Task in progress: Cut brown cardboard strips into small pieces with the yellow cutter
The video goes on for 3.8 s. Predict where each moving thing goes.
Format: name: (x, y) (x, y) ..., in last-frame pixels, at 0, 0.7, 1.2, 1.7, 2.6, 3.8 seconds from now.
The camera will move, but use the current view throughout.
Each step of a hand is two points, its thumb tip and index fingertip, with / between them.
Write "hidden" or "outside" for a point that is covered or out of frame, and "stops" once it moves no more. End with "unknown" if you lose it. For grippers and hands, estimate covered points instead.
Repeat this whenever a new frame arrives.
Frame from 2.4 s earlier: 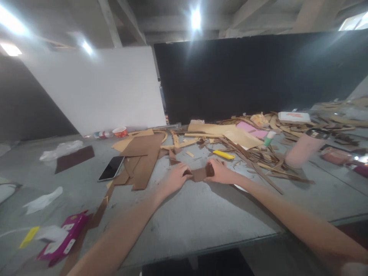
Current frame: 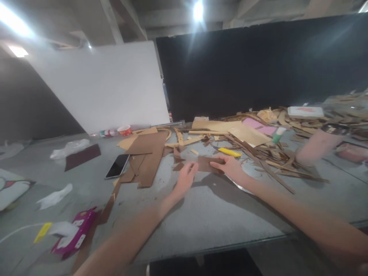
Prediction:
brown cardboard strip: (206, 164) (205, 180) (203, 185) (201, 186) (202, 187) (202, 175)
left hand: (197, 163)/(198, 167) (203, 169)/(200, 172) (205, 172)/(201, 178) (204, 173)/(205, 177) (205, 175)/(206, 180) (200, 169)/(201, 170)
right hand: (209, 163)/(210, 163) (206, 169)/(212, 175) (209, 169)/(210, 173) (209, 171)/(212, 176) (209, 174)/(211, 178) (212, 165)/(214, 170)

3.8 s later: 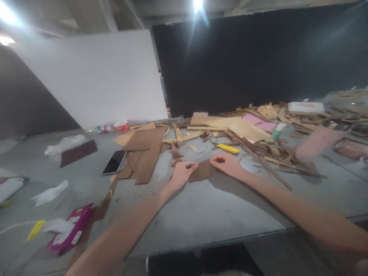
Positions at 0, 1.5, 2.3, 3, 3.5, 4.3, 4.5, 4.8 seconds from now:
brown cardboard strip: (200, 172) (208, 166) (207, 166) (207, 167) (208, 167) (211, 169) stops
left hand: (198, 165)/(199, 167) (203, 177)/(209, 174) (201, 176)/(208, 173) (201, 176)/(208, 173) (201, 176)/(208, 173) (200, 178)/(209, 169) stops
right hand: (211, 162)/(212, 167) (211, 164)/(212, 169) (212, 172)/(216, 177) (213, 173)/(218, 179) (212, 173)/(219, 179) (216, 175)/(225, 182) (218, 171)/(215, 174) (221, 171)/(219, 175)

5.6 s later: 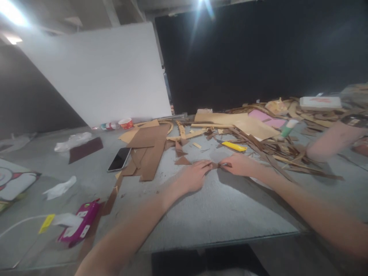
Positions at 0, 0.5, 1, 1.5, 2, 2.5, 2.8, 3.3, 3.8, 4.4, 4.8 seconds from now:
brown cardboard strip: (215, 166) (211, 170) (204, 186) (203, 185) (202, 186) (205, 185) (205, 185) (204, 180) (202, 179) (201, 180) (201, 181)
left hand: (204, 174)/(214, 168) (204, 173)/(210, 172) (215, 169)/(214, 173) (211, 170)/(213, 176) (212, 173)/(213, 176) (213, 172)/(214, 174) (214, 172)/(214, 173) (212, 168)/(214, 169) (210, 163)/(212, 176) (209, 165)/(213, 176) (211, 169)/(212, 177)
right hand: (223, 166)/(221, 169) (220, 168)/(219, 169) (215, 167)/(217, 169) (213, 168)/(212, 167) (213, 169)/(212, 168) (210, 164)/(216, 171) (210, 165)/(216, 172) (212, 161)/(215, 168) (212, 161)/(213, 167) (212, 168)/(208, 166) (213, 168)/(209, 168)

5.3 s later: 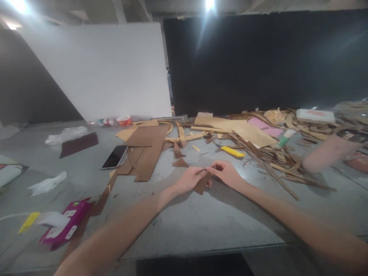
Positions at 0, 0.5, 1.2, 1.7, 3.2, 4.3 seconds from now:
brown cardboard strip: (201, 184) (201, 184) (202, 182) (204, 179) (208, 184) (211, 168)
left hand: (210, 170)/(211, 181) (210, 169)/(212, 181) (209, 167)/(213, 182) (208, 166)/(212, 179) (209, 170)/(198, 179) (205, 172)/(205, 165)
right hand: (206, 168)/(211, 174) (209, 165)/(213, 174) (206, 166)/(212, 173) (209, 162)/(215, 171) (208, 166)/(215, 173) (212, 162)/(210, 165)

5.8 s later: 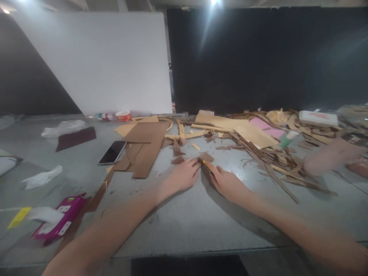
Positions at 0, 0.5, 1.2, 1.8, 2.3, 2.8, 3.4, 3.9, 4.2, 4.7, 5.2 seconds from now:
brown cardboard strip: (205, 158) (206, 158) (206, 158) (206, 158) (206, 158) (206, 158) (205, 159) (209, 173) (207, 170) (210, 165) (214, 165)
yellow cutter: (207, 167) (207, 167) (207, 167) (206, 166) (206, 167) (211, 170) (220, 160) (221, 152) (227, 154) stops
left hand: (199, 171)/(204, 166) (197, 170)/(203, 166) (198, 170)/(202, 167) (197, 169)/(201, 167) (197, 169)/(200, 168) (195, 171)/(201, 167) (195, 169)/(199, 169) (204, 174)/(201, 174) (205, 175)/(203, 167) (208, 171)/(203, 175) (209, 175)/(205, 181)
right hand: (212, 176)/(206, 163) (211, 175)/(206, 163) (210, 175)/(204, 162) (209, 174)/(204, 161) (209, 172)/(204, 159) (214, 175)/(208, 168) (222, 164)/(215, 154) (216, 162)/(216, 158) (207, 175)/(213, 169) (208, 166)/(208, 168) (208, 164)/(217, 172)

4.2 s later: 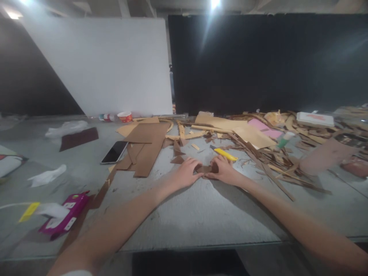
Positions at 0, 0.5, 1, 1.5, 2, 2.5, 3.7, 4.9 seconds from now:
brown cardboard strip: (206, 169) (209, 165) (213, 164) (214, 162) (206, 170) (205, 169) (207, 173) (207, 173)
small brown cardboard triangle: hidden (196, 167) (197, 169) (191, 159) stops
left hand: (204, 174)/(203, 167) (207, 170)/(202, 174) (208, 174)/(204, 180) (198, 161)/(197, 155) (202, 165)/(202, 168) (201, 166)/(201, 169) (201, 169)/(202, 173) (201, 169)/(201, 173)
right hand: (206, 174)/(212, 169) (207, 165)/(207, 167) (207, 163)/(215, 172) (208, 164)/(213, 170) (207, 166)/(209, 172) (208, 164)/(210, 170) (210, 139)/(211, 133) (210, 129)/(208, 126)

